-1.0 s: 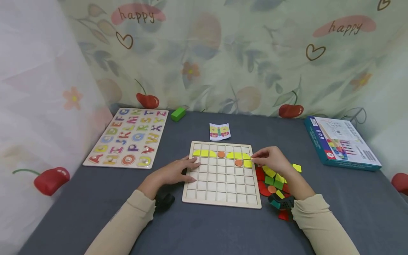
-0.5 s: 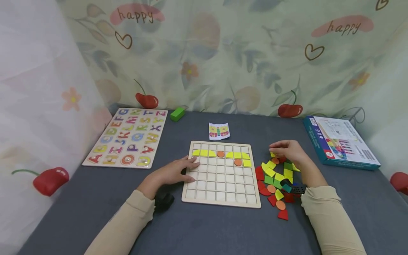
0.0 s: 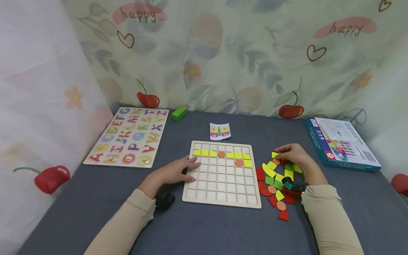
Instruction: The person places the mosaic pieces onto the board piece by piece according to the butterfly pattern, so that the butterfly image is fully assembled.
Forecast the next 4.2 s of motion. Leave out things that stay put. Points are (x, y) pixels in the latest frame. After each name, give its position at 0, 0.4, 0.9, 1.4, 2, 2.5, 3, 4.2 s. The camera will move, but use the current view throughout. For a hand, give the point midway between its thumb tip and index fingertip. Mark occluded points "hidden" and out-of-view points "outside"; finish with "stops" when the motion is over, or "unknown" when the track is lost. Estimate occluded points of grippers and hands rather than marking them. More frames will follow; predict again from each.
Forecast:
yellow square tile: (275, 154) (274, 155) (259, 153) (238, 157) (230, 161) stops
right hand: (272, 153) (272, 153) (258, 150) (237, 154) (229, 159) (236, 159) (266, 159) (287, 166)

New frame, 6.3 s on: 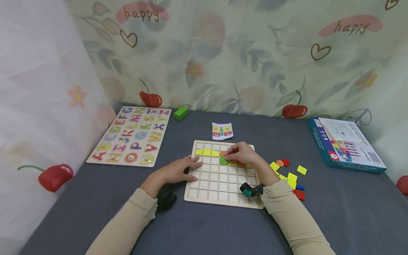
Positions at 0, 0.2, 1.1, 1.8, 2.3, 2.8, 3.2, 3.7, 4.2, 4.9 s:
yellow square tile: (275, 166) (275, 166) (275, 166) (275, 166) (275, 166) (273, 166) (274, 166) (274, 164) (258, 159) (226, 157)
right hand: (224, 156) (224, 156) (237, 154) (267, 154) (272, 162) (271, 164) (272, 164) (271, 160) (256, 156) (227, 154)

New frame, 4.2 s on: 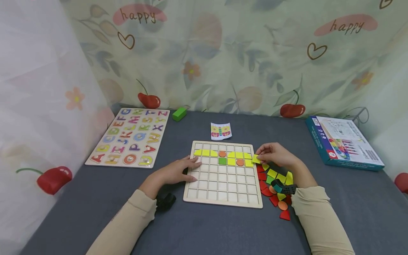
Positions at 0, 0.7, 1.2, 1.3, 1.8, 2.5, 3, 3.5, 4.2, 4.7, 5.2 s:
yellow square tile: (256, 159) (225, 157) (214, 160) stops
orange round tile: (279, 163) (279, 163) (279, 163) (279, 163) (279, 163) (279, 163) hidden hidden (280, 163) (280, 163) (266, 160)
right hand: (255, 155) (225, 154) (214, 156) (214, 156) (215, 158) (218, 161) (242, 159) (266, 158) (276, 161) (275, 161) (262, 156)

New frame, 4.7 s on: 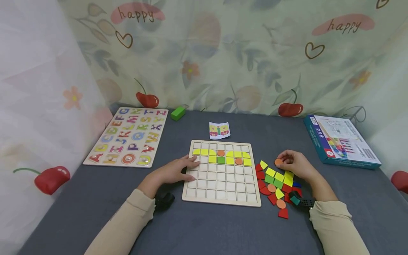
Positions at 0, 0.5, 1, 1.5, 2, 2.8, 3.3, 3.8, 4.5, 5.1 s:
orange round tile: (279, 162) (264, 159) (238, 156) (211, 156) (204, 159) stops
yellow square tile: (270, 172) (270, 172) (270, 172) (270, 172) (270, 172) (270, 172) (270, 172) (270, 172) (270, 173) (249, 161)
right hand: (273, 160) (260, 155) (237, 153) (213, 153) (206, 155) (230, 156) (249, 158) (265, 165) (268, 171) (248, 157)

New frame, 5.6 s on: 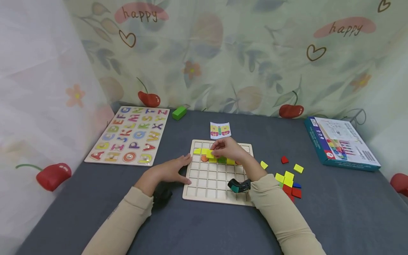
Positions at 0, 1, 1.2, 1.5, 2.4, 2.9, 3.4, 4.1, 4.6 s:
yellow square tile: (210, 154) (196, 157) stops
yellow quarter-circle tile: (264, 165) (264, 165) (264, 165) (264, 165) (264, 165) (263, 165) (264, 166) (260, 158) (229, 155)
right hand: (212, 151) (199, 155) (199, 156) (207, 156) (257, 159) (260, 164) (261, 165) (256, 157) (228, 152)

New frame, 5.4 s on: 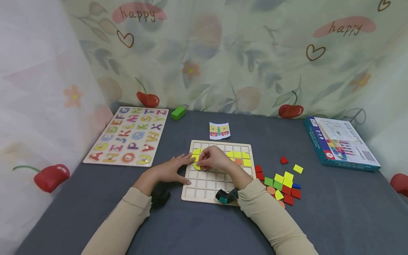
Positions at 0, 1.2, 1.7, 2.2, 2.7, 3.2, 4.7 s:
yellow square tile: (289, 176) (289, 176) (289, 176) (289, 176) (288, 176) (287, 174) (202, 166)
right hand: (198, 163) (215, 160) (249, 158) (275, 165) (285, 174) (284, 169) (204, 162)

